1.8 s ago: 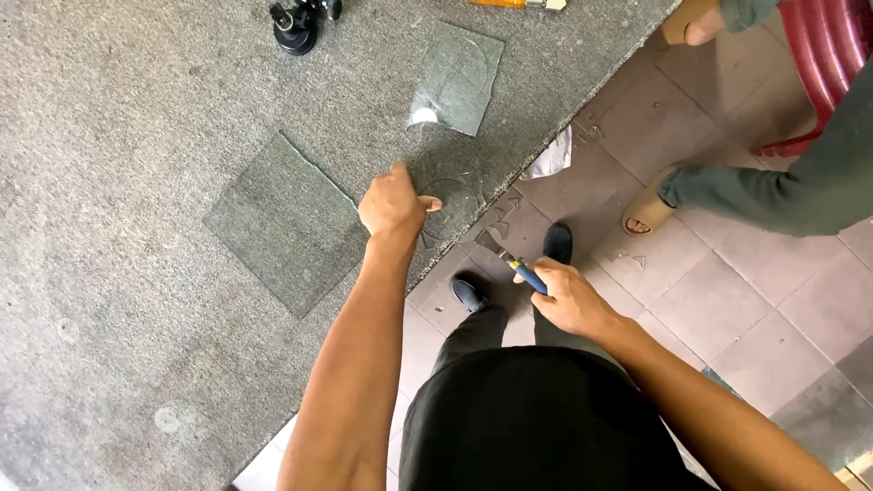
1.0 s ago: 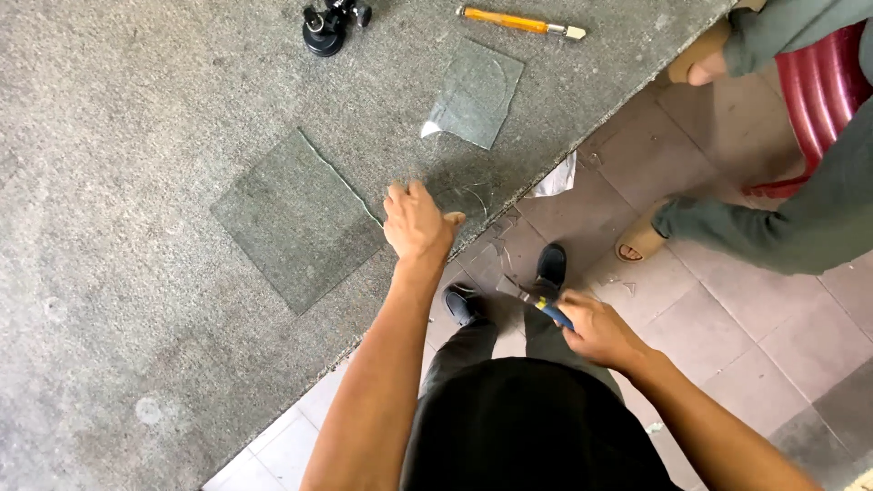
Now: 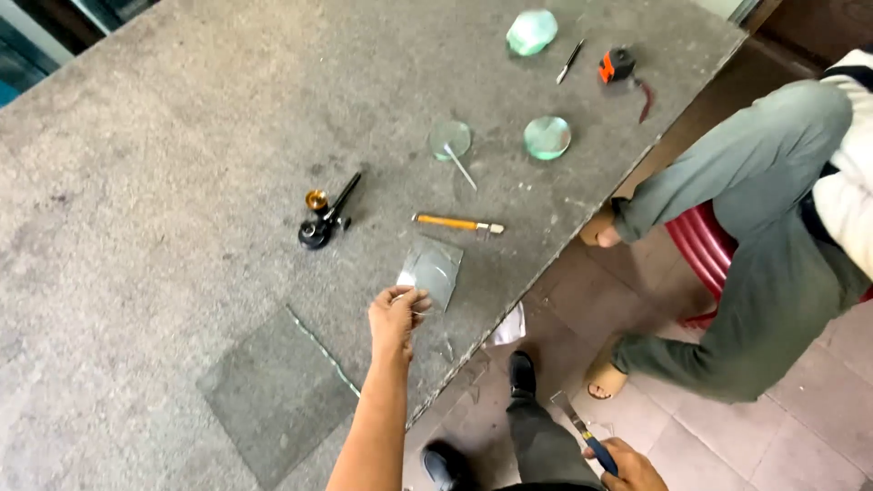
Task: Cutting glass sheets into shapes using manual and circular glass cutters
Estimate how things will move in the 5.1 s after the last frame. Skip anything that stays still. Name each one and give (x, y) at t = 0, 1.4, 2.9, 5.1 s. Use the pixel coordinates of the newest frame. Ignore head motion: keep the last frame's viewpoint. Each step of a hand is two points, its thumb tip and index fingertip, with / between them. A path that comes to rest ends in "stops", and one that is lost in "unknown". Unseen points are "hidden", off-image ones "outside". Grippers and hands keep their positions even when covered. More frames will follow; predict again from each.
blue-handled pliers: (587, 434) (522, 223) (520, 197) (520, 197)
yellow pen-style glass cutter: (456, 222) (456, 222) (500, 275) hidden
clear round glass disc: (420, 293) (544, 134) stops
left hand: (421, 294)/(413, 289) (423, 270)/(389, 268) (434, 364)/(412, 362) (430, 268)/(432, 221)
right hand: (607, 469)/(584, 454) (541, 251)/(544, 240) (481, 281)/(477, 275) unknown

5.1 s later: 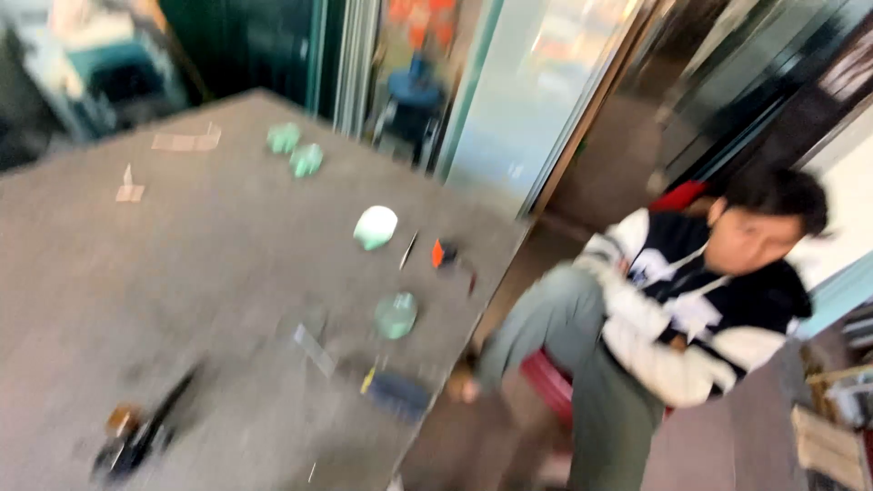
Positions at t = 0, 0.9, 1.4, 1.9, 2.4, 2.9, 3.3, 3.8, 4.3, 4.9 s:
yellow pen-style glass cutter: hidden outside outside outside outside outside outside outside (363, 483) (318, 429)
small glass piece with scored circle: hidden outside outside outside outside outside outside outside (365, 343) (401, 297)
left hand: (286, 485)/(289, 424) outside outside outside outside outside outside outside (365, 349)/(356, 341) (420, 319)/(383, 282)

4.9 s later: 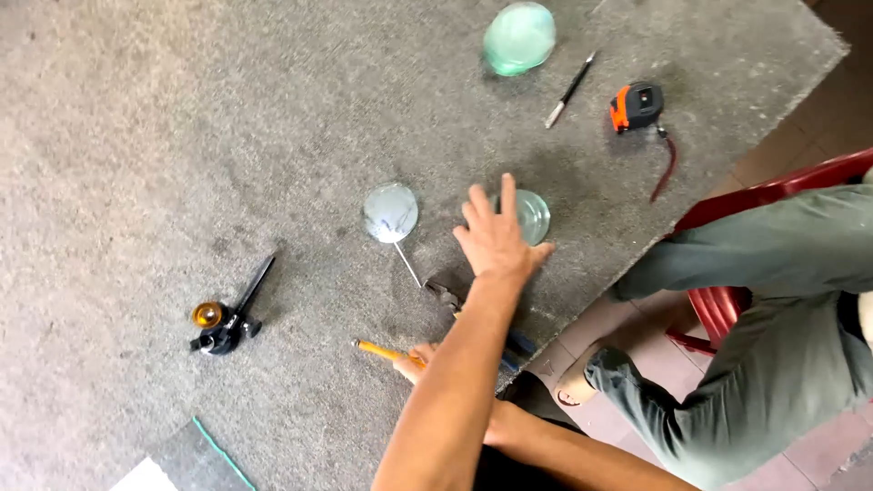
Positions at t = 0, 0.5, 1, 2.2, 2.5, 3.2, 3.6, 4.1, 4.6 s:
yellow pen-style glass cutter: (393, 355) (392, 315) (399, 309) stops
black circular glass cutter with amber cap: (229, 322) (229, 322) (229, 322) (236, 328) (259, 393) (264, 410) (265, 409) (263, 408) (261, 463)
large square glass sheet: (184, 466) (184, 466) (212, 479) (274, 441) stops
small glass piece with scored circle: (522, 217) (498, 230) (498, 230) (498, 230) (498, 230) hidden hidden hidden hidden
left hand: (543, 248)/(501, 177) (517, 275)/(486, 230) outside (248, 474)/outside (256, 447)/(188, 433) (277, 427)/(224, 412) (270, 423)/(232, 410) (253, 424)/(245, 411) outside/(248, 484)
right hand: (421, 362)/(425, 354) (417, 346)/(398, 338) (401, 398)/(384, 381) (260, 328)/(273, 322) (281, 388)/(290, 387) (301, 373)/(307, 367) (309, 365)/(319, 353) (316, 376)/(325, 365) (287, 412)/(295, 402)

